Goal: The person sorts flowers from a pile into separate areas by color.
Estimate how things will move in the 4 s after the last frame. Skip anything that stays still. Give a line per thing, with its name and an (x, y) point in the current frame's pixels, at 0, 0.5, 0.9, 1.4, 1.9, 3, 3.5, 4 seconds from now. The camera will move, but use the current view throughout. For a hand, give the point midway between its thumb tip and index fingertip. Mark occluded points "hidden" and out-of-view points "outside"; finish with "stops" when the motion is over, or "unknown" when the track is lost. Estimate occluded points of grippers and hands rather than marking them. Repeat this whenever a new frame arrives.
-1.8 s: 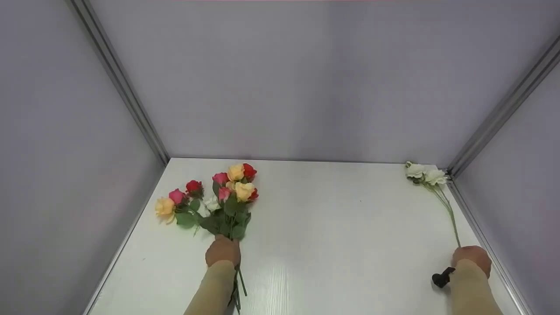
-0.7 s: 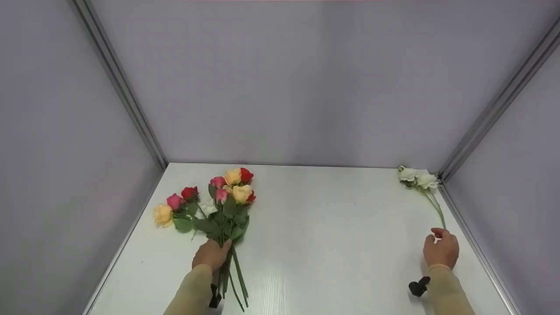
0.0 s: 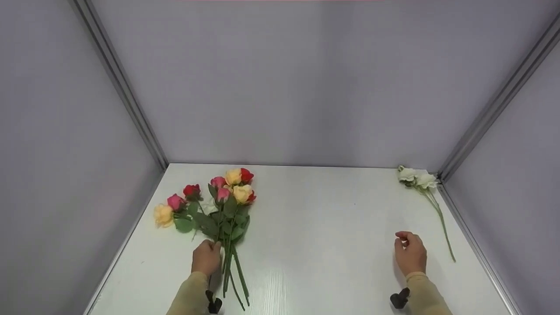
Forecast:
red rose with bare stem: (202, 211) (206, 206) (209, 197) (263, 202) (308, 205) (322, 211) (360, 200) (377, 200)
left hand: (215, 247) (221, 242) (235, 240) (280, 248) (315, 263) (303, 261) (231, 241) (223, 242)
right hand: (397, 237) (392, 240) (385, 241) (336, 244) (308, 246) (321, 251) (356, 240) (375, 238)

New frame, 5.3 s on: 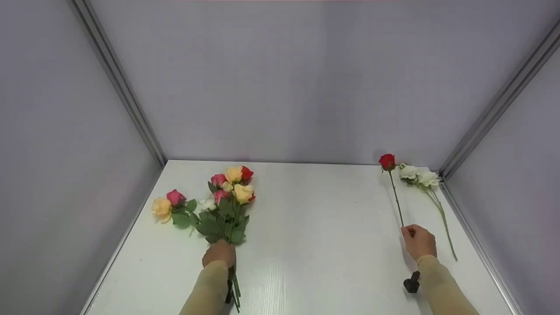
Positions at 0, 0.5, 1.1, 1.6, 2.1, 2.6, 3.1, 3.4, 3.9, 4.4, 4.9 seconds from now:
red rose with bare stem: (396, 194) (384, 198) stops
right hand: (402, 229) (393, 228) (387, 226) (387, 224) (391, 226) stops

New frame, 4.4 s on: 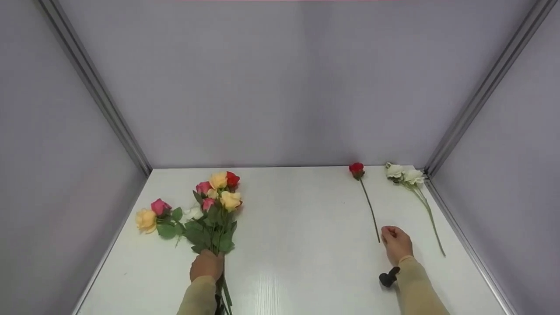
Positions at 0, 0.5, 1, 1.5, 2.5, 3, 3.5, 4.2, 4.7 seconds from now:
pink rose with leaves: (209, 231) (209, 231) (210, 230) (201, 223) (256, 219) (277, 217) (273, 218) (272, 216) (290, 201)
left hand: (214, 258) (213, 254) (210, 253) (205, 247) (262, 241) (285, 237) (284, 235) (288, 242) (249, 242)
right hand: (381, 228) (381, 229) (380, 230) (381, 230) (327, 239) (298, 260) (296, 272) (299, 274) (311, 258)

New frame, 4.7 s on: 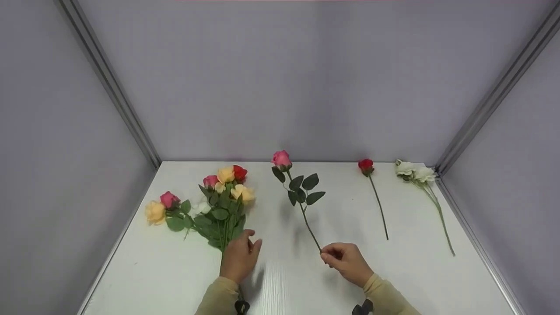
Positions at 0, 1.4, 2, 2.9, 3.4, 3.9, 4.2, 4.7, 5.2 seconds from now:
pink rose with leaves: (299, 198) (325, 187) (321, 192) stops
left hand: (257, 238) (225, 254) (225, 253) (225, 253) (225, 254) (223, 247) (226, 246) (223, 249) (223, 249)
right hand: (319, 256) (330, 219) (326, 228) (327, 229) stops

